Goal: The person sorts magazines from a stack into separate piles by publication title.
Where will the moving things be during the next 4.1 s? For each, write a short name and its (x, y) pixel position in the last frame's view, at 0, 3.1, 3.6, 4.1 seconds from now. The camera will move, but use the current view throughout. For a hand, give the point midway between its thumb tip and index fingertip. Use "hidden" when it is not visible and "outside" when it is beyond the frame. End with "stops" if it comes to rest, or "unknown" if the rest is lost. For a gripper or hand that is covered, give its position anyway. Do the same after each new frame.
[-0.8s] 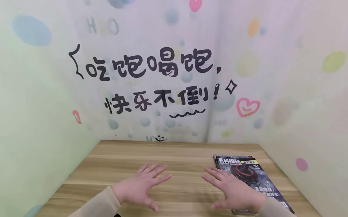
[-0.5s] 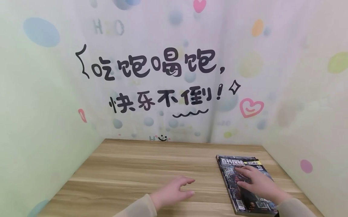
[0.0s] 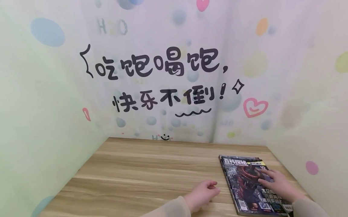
dark blue science magazine: (252, 181) (241, 181) (228, 179) (212, 176)
left hand: (218, 186) (220, 188) (206, 184) (190, 182)
right hand: (259, 174) (259, 183) (246, 180) (230, 178)

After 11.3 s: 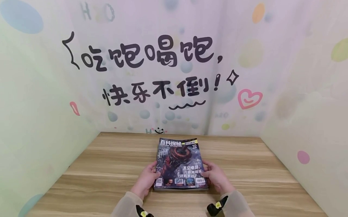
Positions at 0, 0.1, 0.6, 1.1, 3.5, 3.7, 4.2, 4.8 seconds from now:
dark blue science magazine: (179, 162) (180, 161) (172, 160) (154, 159) (127, 161) stops
left hand: (158, 167) (157, 167) (149, 166) (133, 165) (106, 164) (111, 162) (137, 162) (157, 164)
right hand: (200, 168) (200, 167) (191, 165) (174, 162) (143, 169) (146, 168) (161, 165) (185, 163)

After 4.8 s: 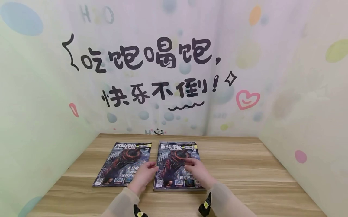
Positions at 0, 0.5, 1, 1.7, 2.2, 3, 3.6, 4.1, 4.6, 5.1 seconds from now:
left hand: (157, 164) (160, 165) (159, 169) (159, 170) (159, 171) (160, 170) (160, 169) stops
right hand: (184, 163) (198, 164) (198, 168) stops

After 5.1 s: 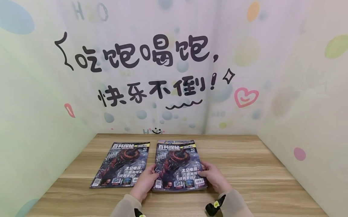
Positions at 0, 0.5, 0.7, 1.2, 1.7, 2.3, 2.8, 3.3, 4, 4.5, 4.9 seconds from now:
dark blue science magazine: (178, 165) (178, 164) (178, 163) (177, 162) (177, 160) (171, 161) (159, 162) (145, 164) (127, 167) (123, 171) (122, 171)
left hand: (156, 168) (157, 168) (157, 168) (156, 166) (155, 165) (148, 165) (136, 167) (122, 169) (104, 172) (100, 174) (99, 175)
right hand: (198, 168) (198, 168) (198, 167) (199, 166) (198, 164) (192, 164) (180, 164) (166, 164) (149, 168) (142, 174) (140, 175)

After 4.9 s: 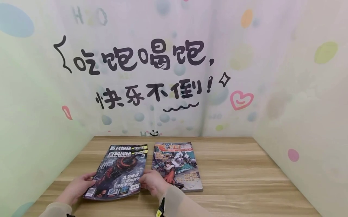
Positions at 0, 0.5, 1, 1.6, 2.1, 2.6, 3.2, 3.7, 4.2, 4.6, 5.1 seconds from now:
left hand: (96, 177) (93, 179) (99, 174) (130, 167) (148, 166) (157, 167) (158, 174) stops
right hand: (137, 176) (134, 180) (141, 176) (162, 168) (177, 165) (189, 164) (192, 167) (194, 170) stops

